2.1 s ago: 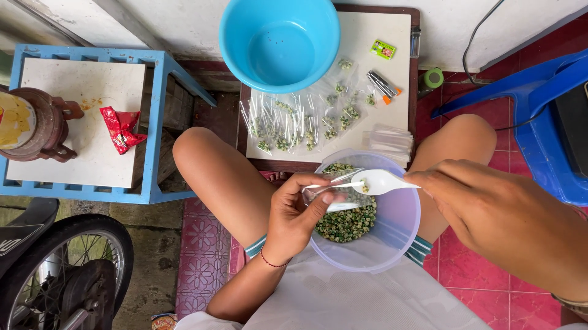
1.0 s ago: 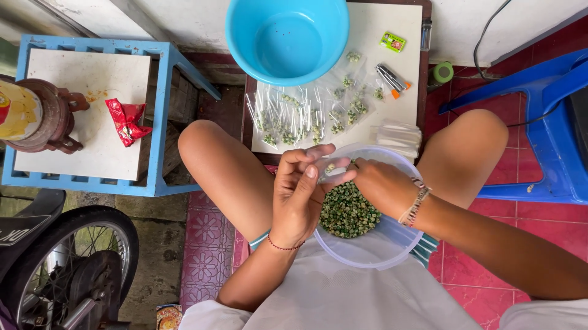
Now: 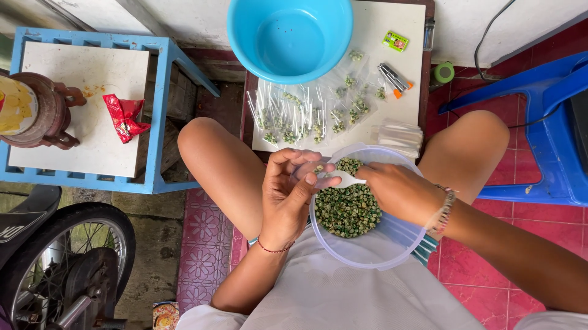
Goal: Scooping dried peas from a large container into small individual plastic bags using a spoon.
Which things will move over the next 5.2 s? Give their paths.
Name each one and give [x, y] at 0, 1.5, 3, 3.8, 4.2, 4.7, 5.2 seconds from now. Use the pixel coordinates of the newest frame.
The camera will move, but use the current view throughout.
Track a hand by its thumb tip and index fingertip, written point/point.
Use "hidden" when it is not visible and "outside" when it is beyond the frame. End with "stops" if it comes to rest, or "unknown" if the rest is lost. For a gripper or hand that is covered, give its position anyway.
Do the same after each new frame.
white plastic spoon: [346, 180] [399, 167] [354, 167] [356, 175] [352, 179] [353, 174] [409, 177]
small clear plastic bag: [319, 171] [364, 190] [326, 168] [329, 169] [331, 169] [332, 169] [336, 177]
left hand: [312, 174]/[298, 155] [359, 200]/[358, 176] [325, 173]/[313, 151] [326, 176]/[314, 152] [328, 175]/[317, 152] [327, 176]/[316, 153] [327, 186]/[322, 165]
right hand: [375, 183]/[358, 178] [457, 174]/[425, 166] [376, 179]/[374, 181] [379, 185]/[372, 179] [378, 189]/[365, 176] [383, 186]/[366, 173] [459, 197]/[428, 182]

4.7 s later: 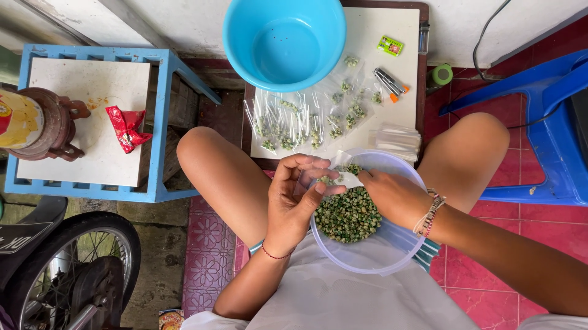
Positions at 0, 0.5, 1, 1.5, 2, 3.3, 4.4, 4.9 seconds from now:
white plastic spoon: [352, 181] [404, 184] [398, 171] [427, 156] [350, 180] [350, 181] [408, 181] [409, 170]
small clear plastic bag: [327, 177] [330, 185] [349, 196] [339, 187] [322, 179] [327, 180] [332, 186] [359, 200]
left hand: [322, 185]/[311, 161] [322, 195]/[317, 174] [347, 207]/[346, 186] [331, 197]/[331, 176] [317, 192]/[309, 160] [319, 192]/[314, 161] [326, 199]/[322, 173] [350, 216]/[355, 190]
right hand: [382, 192]/[365, 179] [455, 203]/[423, 189] [458, 191]/[422, 173] [484, 177]/[458, 161] [376, 185]/[373, 186] [375, 190]/[362, 180] [458, 190]/[434, 178] [467, 174]/[432, 165]

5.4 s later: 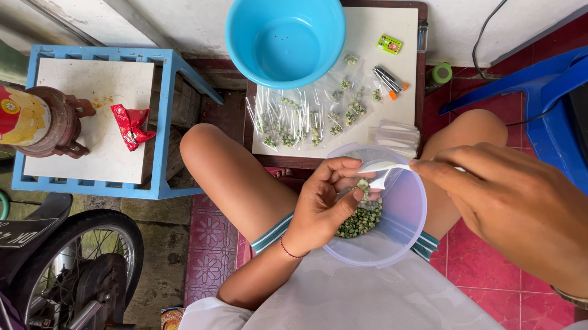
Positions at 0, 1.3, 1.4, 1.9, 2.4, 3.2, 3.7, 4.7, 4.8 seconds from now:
white plastic spoon: [390, 165] [345, 217] [344, 217] [342, 220] [342, 221] [341, 173] [345, 165] [347, 170] [347, 172]
small clear plastic bag: [365, 186] [359, 102] [358, 116] stops
small clear plastic bag: hidden hidden hidden hidden [411, 132] [290, 144] [293, 155] [290, 160] [289, 161]
left hand: [360, 193]/[359, 168] [354, 107]/[350, 98] [360, 105]/[351, 86] [387, 143]/[389, 134] [393, 127]/[395, 134] [307, 142]/[306, 138] [302, 162]/[290, 147] [296, 167]/[281, 151] [295, 168]/[276, 154]
right hand: [464, 177]/[416, 171] [375, 223]/[359, 218] [375, 223]/[359, 218] [371, 224]/[357, 219] [372, 225]/[357, 220] [370, 177]/[359, 174] [373, 177]/[364, 171] [373, 183]/[369, 179] [373, 183]/[368, 179]

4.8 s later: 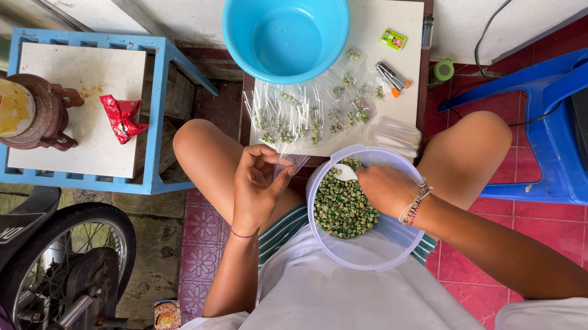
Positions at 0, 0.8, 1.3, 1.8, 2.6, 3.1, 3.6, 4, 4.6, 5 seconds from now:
white plastic spoon: [346, 172] [365, 184] [414, 187] [399, 190] [356, 181] [347, 175] [347, 177] stops
small clear plastic bag: [288, 162] [316, 201] [342, 203] [359, 204] [333, 179] [325, 173] [327, 174] [325, 174] [320, 174] [320, 175]
left hand: [295, 169]/[275, 154] [319, 208]/[301, 201] [347, 227]/[334, 208] [360, 224]/[349, 209] [333, 183]/[315, 182] [325, 182]/[305, 172] [328, 183]/[308, 178] [325, 184]/[305, 180] [318, 184]/[300, 182] [319, 185]/[300, 183]
right hand: [373, 183]/[367, 179] [396, 202]/[398, 202] [465, 213]/[442, 197] [459, 218]/[432, 196] [388, 189]/[381, 188] [370, 184]/[365, 180] [366, 185]/[361, 180] [364, 185]/[358, 183] [363, 182]/[359, 181] [364, 187]/[367, 190]

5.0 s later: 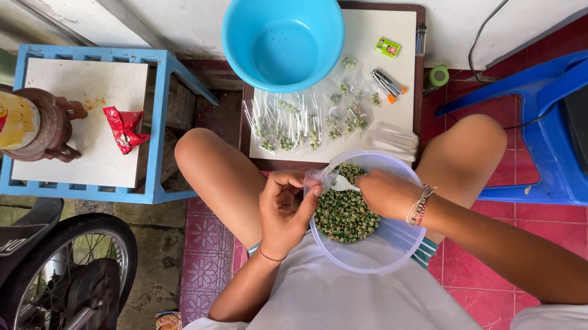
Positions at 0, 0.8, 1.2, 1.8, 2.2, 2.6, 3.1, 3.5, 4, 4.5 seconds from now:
white plastic spoon: [344, 184] [343, 182] [344, 180] [345, 182] [354, 192] [421, 176] [400, 179] [402, 167] [395, 194] [346, 187]
small clear plastic bag: [319, 181] [320, 180] [320, 180] [317, 179] [311, 184] [326, 186] [352, 191] [354, 188] [335, 183] [325, 172]
left hand: [319, 190]/[300, 188] [320, 189]/[301, 188] [320, 190]/[300, 188] [315, 187]/[297, 183] [304, 186]/[303, 181] [346, 200]/[329, 164] [372, 201]/[363, 174] [367, 203]/[359, 173] [332, 192]/[330, 162] [327, 182]/[323, 151]
right hand: [364, 192]/[367, 195] [360, 191]/[363, 195] [361, 187]/[358, 183] [366, 186]/[354, 183] [388, 202]/[376, 198] [481, 195]/[446, 176] [466, 200]/[431, 179] [470, 187]/[435, 173] [442, 213]/[416, 199] [381, 198]/[368, 189]

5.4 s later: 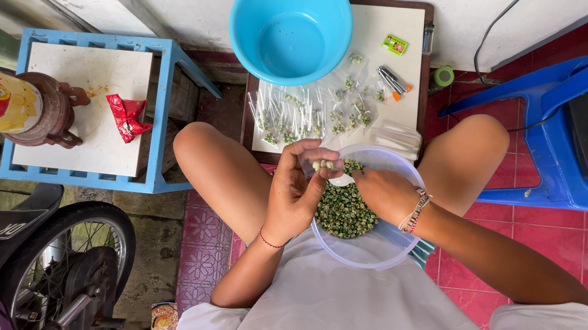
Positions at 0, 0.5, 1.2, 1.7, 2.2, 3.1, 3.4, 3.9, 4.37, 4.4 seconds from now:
white plastic spoon: [343, 180] [341, 181] [340, 186] [375, 188] [427, 160] [386, 218] [376, 223] [371, 225] stops
small clear plastic bag: [322, 164] [323, 165] [320, 165] [324, 167] [368, 189] [282, 132] [311, 142] [347, 128] [352, 127] [352, 127]
left hand: [325, 170]/[320, 143] [325, 171]/[319, 144] [326, 173]/[318, 144] [317, 187]/[321, 147] [364, 207]/[373, 168] [294, 123]/[294, 119] [319, 144]/[317, 142] [353, 134]/[343, 128] [354, 116]/[345, 102] [358, 113]/[348, 102]
right hand: [369, 183]/[363, 181] [369, 184]/[360, 180] [374, 188]/[355, 178] [432, 214]/[398, 194] [510, 170]/[459, 160] [424, 226]/[405, 220] [410, 230]/[394, 223] [406, 231]/[388, 224] stops

